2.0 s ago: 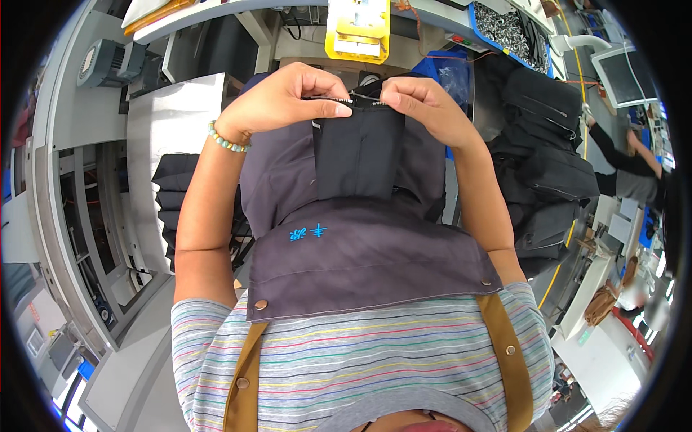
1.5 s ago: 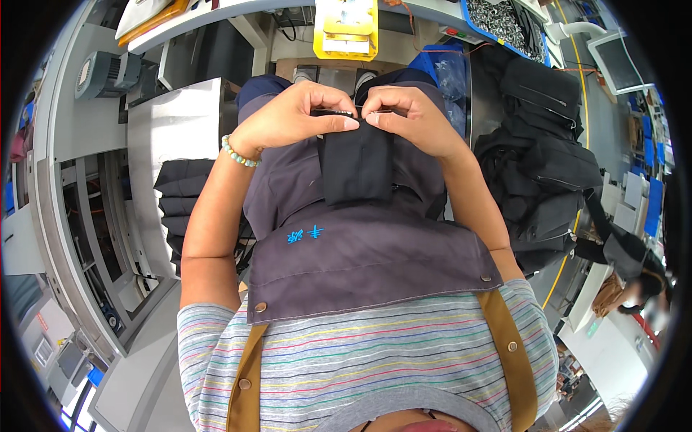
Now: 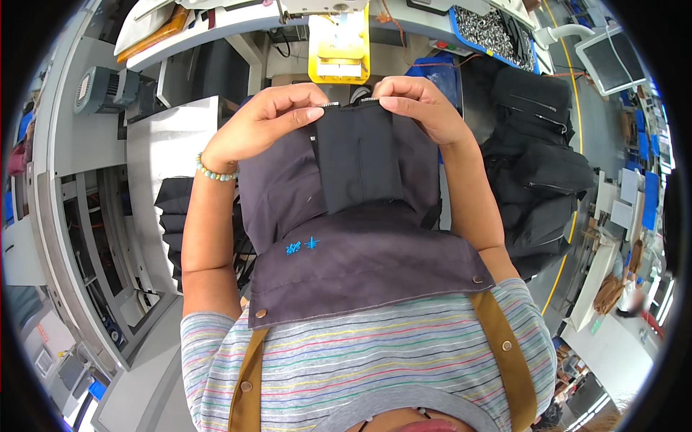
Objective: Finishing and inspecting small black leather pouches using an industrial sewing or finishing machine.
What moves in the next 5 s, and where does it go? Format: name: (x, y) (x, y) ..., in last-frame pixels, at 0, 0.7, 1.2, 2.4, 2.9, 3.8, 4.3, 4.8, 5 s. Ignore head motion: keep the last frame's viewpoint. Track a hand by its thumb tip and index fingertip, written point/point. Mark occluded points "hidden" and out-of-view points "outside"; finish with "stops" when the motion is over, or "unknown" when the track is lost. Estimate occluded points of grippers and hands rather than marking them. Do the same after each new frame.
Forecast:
black zippered pouch: (359, 154) (342, 112) (344, 86) (345, 88) (343, 84) (344, 75) (342, 73) stops
left hand: (318, 114)/(326, 114) (308, 66)/(305, 60) (307, 45)/(303, 35) (307, 46)/(301, 45) (354, 95)/(332, 50) (352, 92)/(329, 32) (335, 97)/(304, 37) (297, 110)/(294, 102) (301, 96)/(299, 81)
right hand: (383, 105)/(381, 112) (372, 70)/(372, 78) (376, 40)/(371, 47) (379, 38)/(372, 43) (374, 39)/(367, 43) (375, 33)/(367, 38) (399, 44)/(395, 27) (361, 102)/(351, 79) (366, 108)/(354, 90)

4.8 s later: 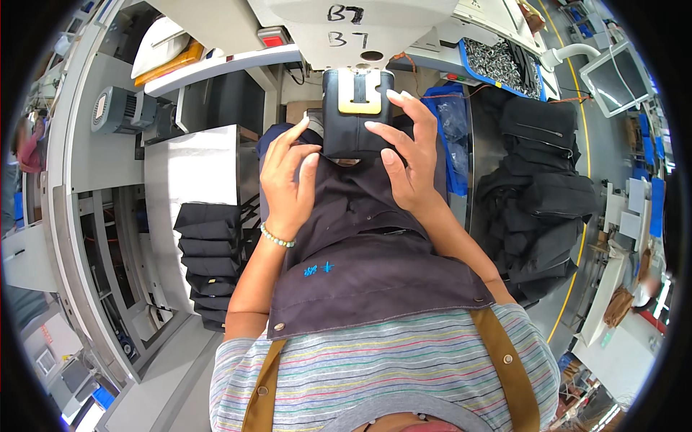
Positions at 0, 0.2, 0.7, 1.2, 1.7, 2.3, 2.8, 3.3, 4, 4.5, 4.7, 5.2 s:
black zippered pouch: (355, 122) (356, 121) (381, 113) (354, 125) (362, 139) (391, 94) (362, 133) (363, 114) (358, 116) (371, 122) (376, 122) (378, 123)
left hand: (318, 153)/(315, 145) (322, 142)/(320, 127) (381, 131)/(370, 96) (304, 99)/(319, 89) (320, 145)/(333, 144) (271, 94)/(331, 91) (303, 130)/(321, 132) (346, 114)/(323, 77) (358, 125)/(324, 77) (356, 119)/(353, 94) (366, 118)/(359, 87) (371, 118)/(361, 84)
right hand: (379, 149)/(369, 126) (383, 154)/(372, 136) (402, 154)/(385, 144) (407, 107)/(392, 97) (373, 156)/(363, 146) (507, 141)/(456, 104) (411, 149)/(386, 143) (398, 115)/(407, 87) (367, 120)/(382, 70) (379, 53)/(379, 36) (379, 50)/(381, 36) (380, 65)/(385, 55)

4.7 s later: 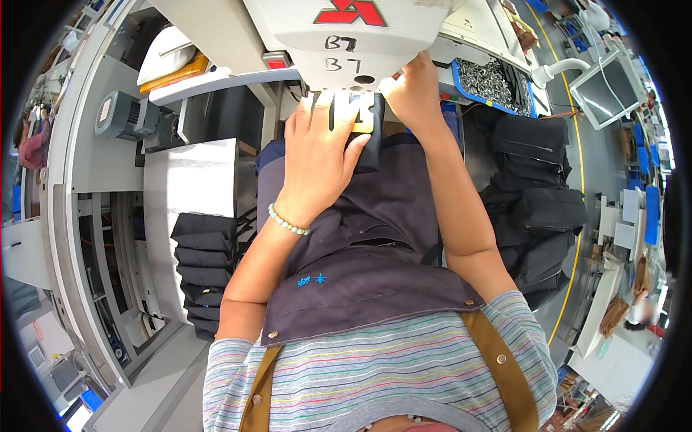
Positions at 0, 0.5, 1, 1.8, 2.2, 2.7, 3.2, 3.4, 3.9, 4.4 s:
black zippered pouch: (369, 140) (371, 142) (340, 150) (344, 150) (354, 141) (366, 138) (368, 138) (369, 137) (373, 134) (377, 124)
left hand: (360, 136)/(354, 107) (364, 137)/(356, 104) (367, 154)/(342, 120) (371, 154)/(339, 115) (359, 147)/(332, 102) (358, 157)/(351, 125) (365, 154)/(356, 116) (365, 154)/(354, 118) (369, 151)/(362, 117) (379, 149)/(372, 117)
right hand: (374, 72)/(376, 58) (375, 86)/(379, 76) (371, 98)/(369, 97) (373, 97)/(373, 99) (382, 79)/(388, 65) (381, 100)/(382, 91) (381, 105)/(383, 100) (379, 76)/(381, 84) (364, 91)/(379, 103) (372, 82)/(374, 87)

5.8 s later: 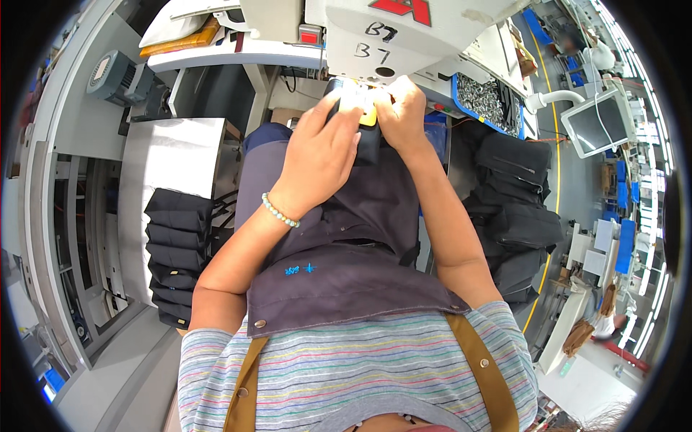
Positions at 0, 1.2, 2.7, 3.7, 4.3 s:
black zippered pouch: (367, 138) (343, 119) (358, 122) (360, 126) (344, 112)
left hand: (351, 133)/(359, 109) (436, 202)/(465, 190) (370, 148)/(373, 118) (373, 167)/(380, 138) (386, 158)/(392, 134)
right hand: (379, 93)/(380, 94) (374, 93)/(379, 95) (377, 91)/(389, 97) (389, 98)/(378, 96) (387, 82)/(379, 80)

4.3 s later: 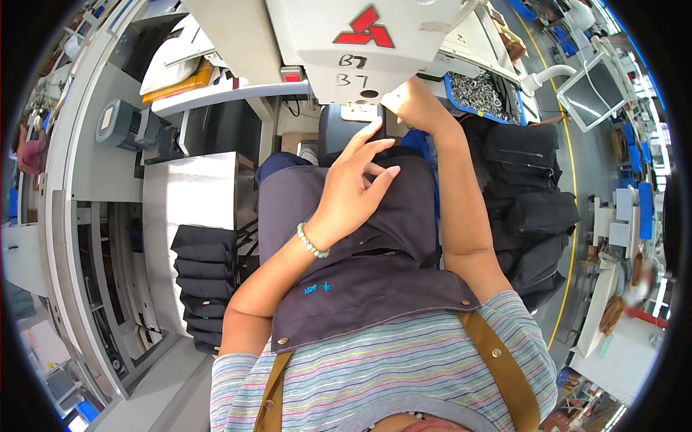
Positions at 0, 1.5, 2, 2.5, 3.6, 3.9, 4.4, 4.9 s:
black zippered pouch: (346, 132) (348, 145) (347, 196) (333, 217) (333, 213) (333, 206) (332, 206) (328, 201)
metal thread snips: hidden hidden hidden hidden hidden (376, 193) (350, 191) (349, 183)
left hand: (391, 171)/(393, 147) (321, 101)/(323, 87) (314, 155)/(310, 165) (316, 215)/(313, 205) (323, 207)/(313, 200) (321, 197)/(316, 191) (318, 193)/(313, 186) (312, 188)/(309, 182)
right hand: (380, 96)/(373, 96) (377, 94)/(373, 104) (370, 158)/(378, 168) (389, 97)/(386, 81) (394, 131)/(390, 131) (363, 173)/(361, 182) (321, 160)/(309, 171) (332, 159)/(316, 163)

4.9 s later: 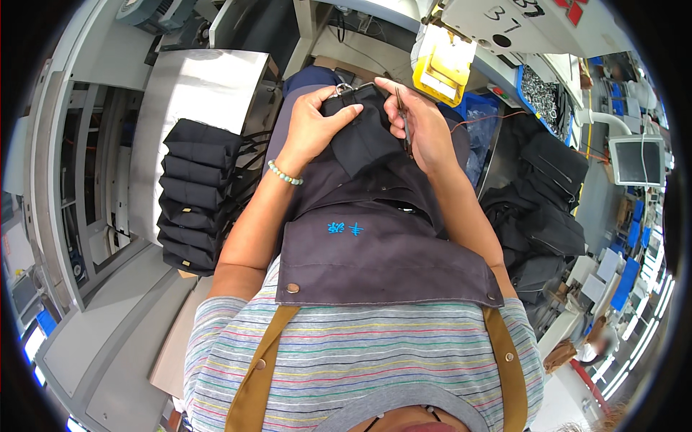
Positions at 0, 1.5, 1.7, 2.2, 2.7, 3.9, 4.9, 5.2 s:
black zippered pouch: (362, 132) (357, 144) (358, 138) (336, 95) (301, 106) (214, 127) (218, 119) (203, 116)
left hand: (358, 110)/(356, 103) (323, 101)/(341, 106) (300, 90)/(330, 89) (250, 91)/(293, 80) (277, 112)/(244, 96) (190, 126)/(165, 132) (191, 121)/(174, 117) (255, 138)/(240, 106)
right hand: (399, 87)/(374, 85) (439, 57)/(441, 48) (377, 92)/(364, 87) (371, 76)/(368, 92) (340, 142)/(334, 108) (311, 115)/(304, 103) (330, 133)/(319, 117) (329, 133)/(319, 118)

